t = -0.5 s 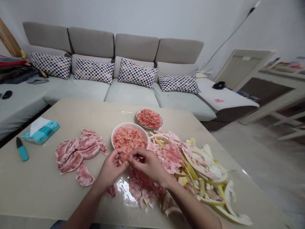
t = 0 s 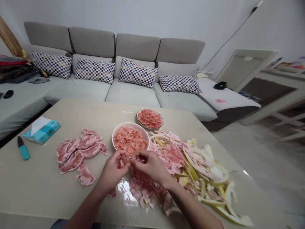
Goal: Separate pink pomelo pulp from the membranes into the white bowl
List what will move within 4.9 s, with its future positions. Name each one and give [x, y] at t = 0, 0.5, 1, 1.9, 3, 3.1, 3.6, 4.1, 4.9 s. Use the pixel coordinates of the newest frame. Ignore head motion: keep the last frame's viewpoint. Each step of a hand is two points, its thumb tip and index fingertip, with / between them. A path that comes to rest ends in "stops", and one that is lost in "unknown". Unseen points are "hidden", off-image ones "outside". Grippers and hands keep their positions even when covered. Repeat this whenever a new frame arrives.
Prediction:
left hand: [129, 163]/[128, 155] [129, 165]/[129, 156] [130, 162]/[128, 154] [134, 167]/[130, 158] [132, 166]/[129, 155] [131, 163]/[128, 155] [130, 163]/[128, 156] [131, 163]/[128, 158] [129, 158]/[128, 148]
right hand: [134, 161]/[132, 162] [131, 162]/[130, 163] [138, 150]/[136, 147] [134, 159]/[131, 162] [133, 160]/[132, 162] [132, 161]/[132, 161] [130, 158]/[129, 161] [130, 159]/[131, 161] [138, 149]/[133, 144]

